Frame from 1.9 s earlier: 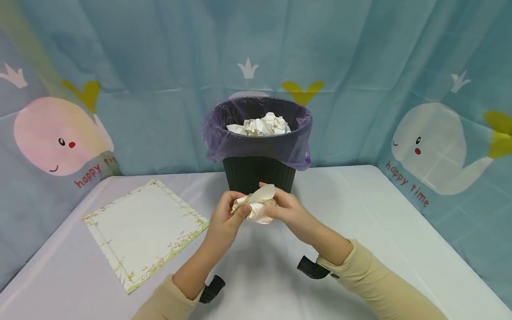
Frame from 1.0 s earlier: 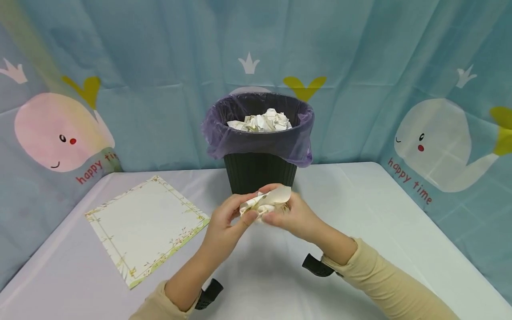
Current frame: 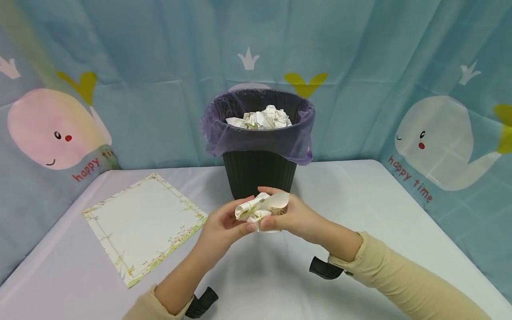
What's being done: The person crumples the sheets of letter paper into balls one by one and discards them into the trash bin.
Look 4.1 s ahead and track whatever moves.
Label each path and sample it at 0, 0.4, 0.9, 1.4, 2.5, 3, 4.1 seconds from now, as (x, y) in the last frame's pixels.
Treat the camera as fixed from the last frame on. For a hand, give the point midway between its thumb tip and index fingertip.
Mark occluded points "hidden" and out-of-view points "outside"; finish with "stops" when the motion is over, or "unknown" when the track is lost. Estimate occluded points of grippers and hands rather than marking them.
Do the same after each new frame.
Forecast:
white floral-bordered letter paper: (261, 209) (267, 207) (263, 202) (263, 200) (258, 210) (263, 215) (267, 223)
right hand: (253, 205) (255, 211) (252, 210) (249, 202) (259, 209) (261, 220) (258, 226)

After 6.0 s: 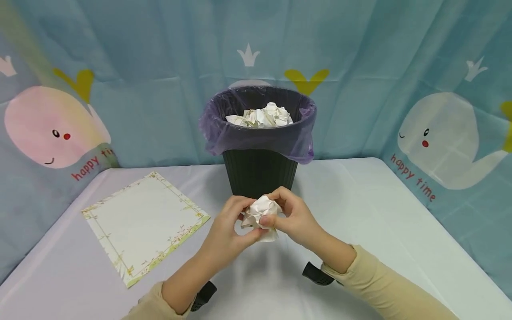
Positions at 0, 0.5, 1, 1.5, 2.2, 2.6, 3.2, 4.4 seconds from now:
white floral-bordered letter paper: (261, 214) (264, 215) (268, 189) (263, 201) (262, 202) (262, 203) (269, 204) (264, 209)
left hand: (257, 220) (257, 216) (255, 198) (253, 196) (253, 205) (250, 210) (257, 202) (253, 208)
right hand: (256, 213) (259, 210) (275, 186) (269, 189) (258, 204) (260, 211) (269, 205) (250, 211)

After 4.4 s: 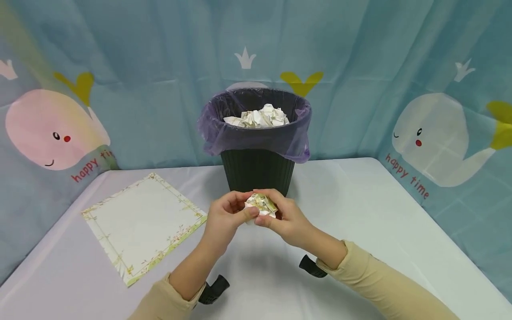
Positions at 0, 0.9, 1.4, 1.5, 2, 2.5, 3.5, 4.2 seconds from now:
white floral-bordered letter paper: (261, 207) (265, 200) (264, 203) (262, 201) (262, 197) (260, 198) (284, 181) (285, 131)
left hand: (251, 206) (254, 201) (252, 203) (250, 202) (253, 198) (248, 191) (199, 107) (198, 107)
right hand: (247, 208) (256, 202) (256, 203) (254, 202) (257, 186) (252, 202) (276, 183) (277, 136)

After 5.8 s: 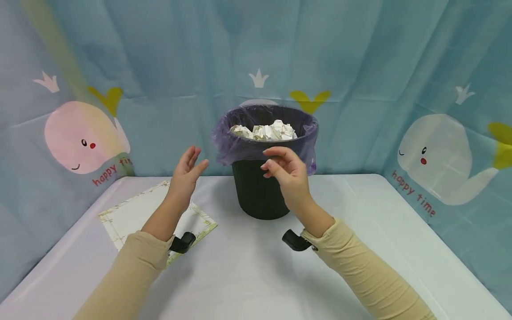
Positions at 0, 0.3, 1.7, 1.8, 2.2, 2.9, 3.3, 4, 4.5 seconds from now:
white floral-bordered letter paper: (144, 218) (144, 218) (156, 226) (163, 222) (186, 220) (185, 202) (201, 208) (243, 193) (265, 187)

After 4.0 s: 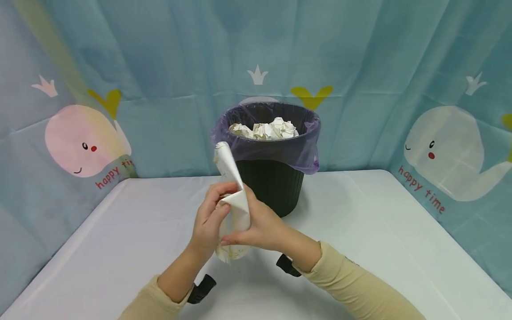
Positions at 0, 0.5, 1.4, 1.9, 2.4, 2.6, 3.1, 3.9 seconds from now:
white floral-bordered letter paper: (234, 201) (255, 195) (247, 201) (257, 213) (261, 203) (259, 191) (250, 201) (269, 191)
left hand: (225, 197) (249, 192) (229, 174) (247, 172) (249, 180) (248, 182) (231, 177) (249, 190)
right hand: (224, 211) (255, 200) (253, 203) (247, 218) (251, 201) (257, 191) (252, 186) (263, 184)

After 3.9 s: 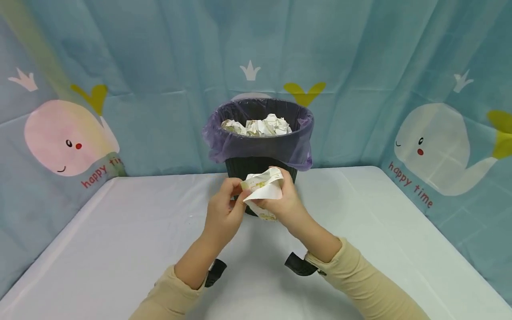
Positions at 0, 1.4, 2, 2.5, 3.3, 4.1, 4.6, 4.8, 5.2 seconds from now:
white floral-bordered letter paper: (263, 188) (267, 187) (252, 189) (254, 198) (261, 197) (255, 188) (257, 193) (258, 195) (258, 199)
left hand: (242, 188) (248, 193) (242, 193) (244, 202) (243, 192) (248, 191) (249, 196) (250, 198) (248, 204)
right hand: (256, 182) (268, 187) (256, 196) (258, 202) (267, 198) (256, 192) (254, 191) (253, 199) (256, 208)

